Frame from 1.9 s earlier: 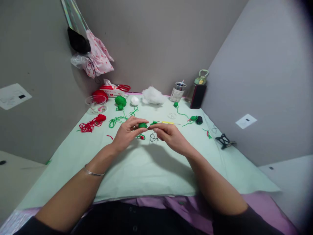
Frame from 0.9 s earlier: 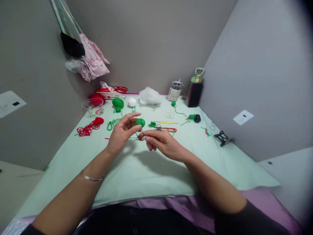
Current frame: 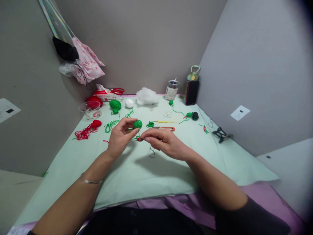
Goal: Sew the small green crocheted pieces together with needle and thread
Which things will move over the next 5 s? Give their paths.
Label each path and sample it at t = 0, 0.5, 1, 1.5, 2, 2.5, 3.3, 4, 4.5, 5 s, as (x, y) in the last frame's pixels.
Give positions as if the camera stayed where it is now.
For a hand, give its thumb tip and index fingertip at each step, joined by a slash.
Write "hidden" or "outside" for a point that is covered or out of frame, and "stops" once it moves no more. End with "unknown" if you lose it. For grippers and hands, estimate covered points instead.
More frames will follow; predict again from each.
small green crocheted ball: (138, 124) (134, 120) (138, 122) (138, 123) (140, 125) (141, 128) (140, 129) (139, 128) (139, 126) (144, 132)
needle with black thread: (151, 148) (150, 136) (147, 134) (146, 134) (145, 135) (146, 137) (145, 137) (147, 136) (150, 135) (151, 134)
left hand: (140, 129)/(136, 121) (134, 122)/(134, 117) (137, 125)/(137, 118) (139, 128)/(138, 120) (140, 128)/(139, 123) (143, 132)/(142, 125) (143, 132)/(142, 125) (141, 132)/(143, 125) (142, 130)/(140, 122) (147, 136)/(146, 129)
right hand: (145, 138)/(140, 141) (150, 125)/(143, 127) (147, 128)/(146, 130) (146, 132)/(145, 134) (143, 131)/(144, 134) (145, 131)/(147, 131) (145, 132)/(147, 133) (146, 134)/(148, 135) (151, 129)/(151, 132) (153, 124)/(153, 125)

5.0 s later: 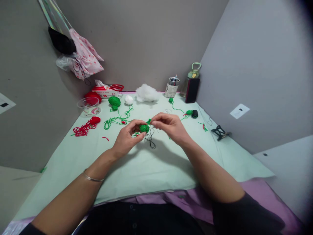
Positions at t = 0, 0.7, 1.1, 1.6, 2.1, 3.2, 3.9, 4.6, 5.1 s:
small green crocheted ball: (144, 129) (142, 128) (140, 125) (138, 125) (136, 125) (136, 122) stops
needle with black thread: (152, 131) (165, 123) (149, 133) (156, 118) (180, 118) (164, 129) (153, 132) (159, 131) (156, 133)
left hand: (146, 133)/(146, 125) (143, 133)/(145, 125) (141, 129)/(142, 122) (138, 129)/(141, 122) (136, 129)/(140, 122) (135, 125)/(138, 117) (139, 129)/(141, 120) (137, 125)/(140, 118) (137, 125)/(139, 118)
right hand: (153, 120)/(153, 122) (179, 101)/(176, 104) (148, 127)/(144, 129) (164, 111)/(163, 113) (194, 97)/(195, 98) (164, 113)/(161, 116) (149, 125)/(144, 132) (158, 116)/(154, 121) (152, 123)/(150, 125)

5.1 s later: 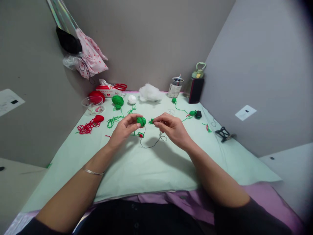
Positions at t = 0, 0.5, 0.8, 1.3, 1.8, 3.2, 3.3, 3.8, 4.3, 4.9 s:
needle with black thread: (159, 133) (156, 137) (151, 133) (151, 129) (151, 130) stops
right hand: (155, 123)/(153, 124) (153, 127)/(151, 128) (152, 129)/(149, 131) (154, 127)/(151, 129) (154, 128)/(150, 130) (153, 129)/(149, 132) stops

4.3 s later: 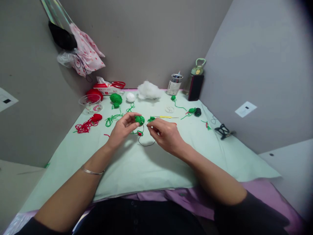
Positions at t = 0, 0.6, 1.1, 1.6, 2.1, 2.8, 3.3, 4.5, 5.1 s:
small green crocheted ball: (140, 120) (140, 120) (141, 122) (141, 123) (142, 124) (140, 122) (139, 120) (142, 122) (146, 127)
needle with black thread: (148, 129) (148, 130) (147, 129) (146, 130) (147, 130) (147, 131) (147, 131) (147, 130) (155, 128)
left hand: (140, 123)/(141, 116) (142, 125)/(141, 117) (142, 125)/(140, 118) (143, 125)/(140, 120) (144, 126)/(140, 121) (141, 124)/(139, 119) (141, 123)/(138, 118) (144, 126)/(141, 120) (148, 131)/(150, 123)
right hand: (151, 127)/(148, 130) (151, 128)/(148, 131) (148, 129)/(147, 130) (146, 129)/(147, 131) (146, 128)/(148, 131) (148, 129)/(144, 128) (147, 129)/(144, 129) (146, 127)/(149, 126) (153, 117)/(155, 120)

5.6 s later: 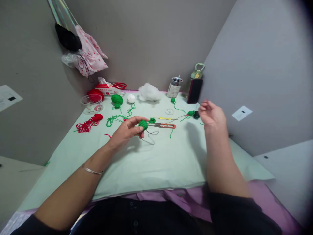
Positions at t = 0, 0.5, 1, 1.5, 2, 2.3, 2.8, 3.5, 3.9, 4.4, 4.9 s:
needle with black thread: (180, 117) (150, 131) (197, 109) (168, 122) (156, 132) (156, 132) (157, 133) (155, 131) (155, 132) (150, 138) (164, 129)
left hand: (144, 127)/(147, 121) (145, 128)/(147, 121) (144, 129)/(147, 123) (145, 128)/(147, 121) (144, 125)/(147, 120) (145, 125)/(147, 121) (146, 127)/(148, 122) (147, 130)/(147, 123) (147, 130)/(147, 122) (149, 129)/(147, 125) (145, 125)/(141, 123)
right hand: (203, 90)/(207, 102) (148, 127)/(149, 129) (218, 90)/(219, 104) (168, 112)/(169, 115) (157, 123)/(152, 124) (156, 124)/(152, 126) (156, 126)/(152, 129) (152, 126)/(153, 129) (151, 125)/(151, 127) (149, 128)/(148, 130) (176, 103)/(175, 107)

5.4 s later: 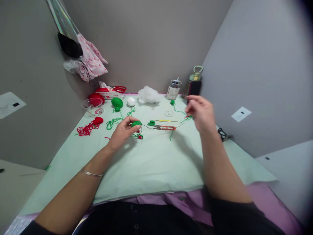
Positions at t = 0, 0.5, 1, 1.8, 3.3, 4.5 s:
small green crocheted ball: (136, 124) (139, 127) (134, 123) (145, 127) (137, 119) (139, 122)
needle with black thread: (180, 123) (157, 128) (176, 142) (153, 136) stops
left hand: (141, 126)/(138, 124) (146, 130)/(143, 126) (139, 125)/(135, 121) (146, 132)/(145, 122) (138, 121)/(137, 114) (142, 126)/(140, 118)
right hand: (190, 102)/(190, 100) (156, 122)/(156, 125) (194, 134)/(191, 142) (150, 126)/(150, 128) (151, 125)/(150, 125) (149, 129)/(148, 133)

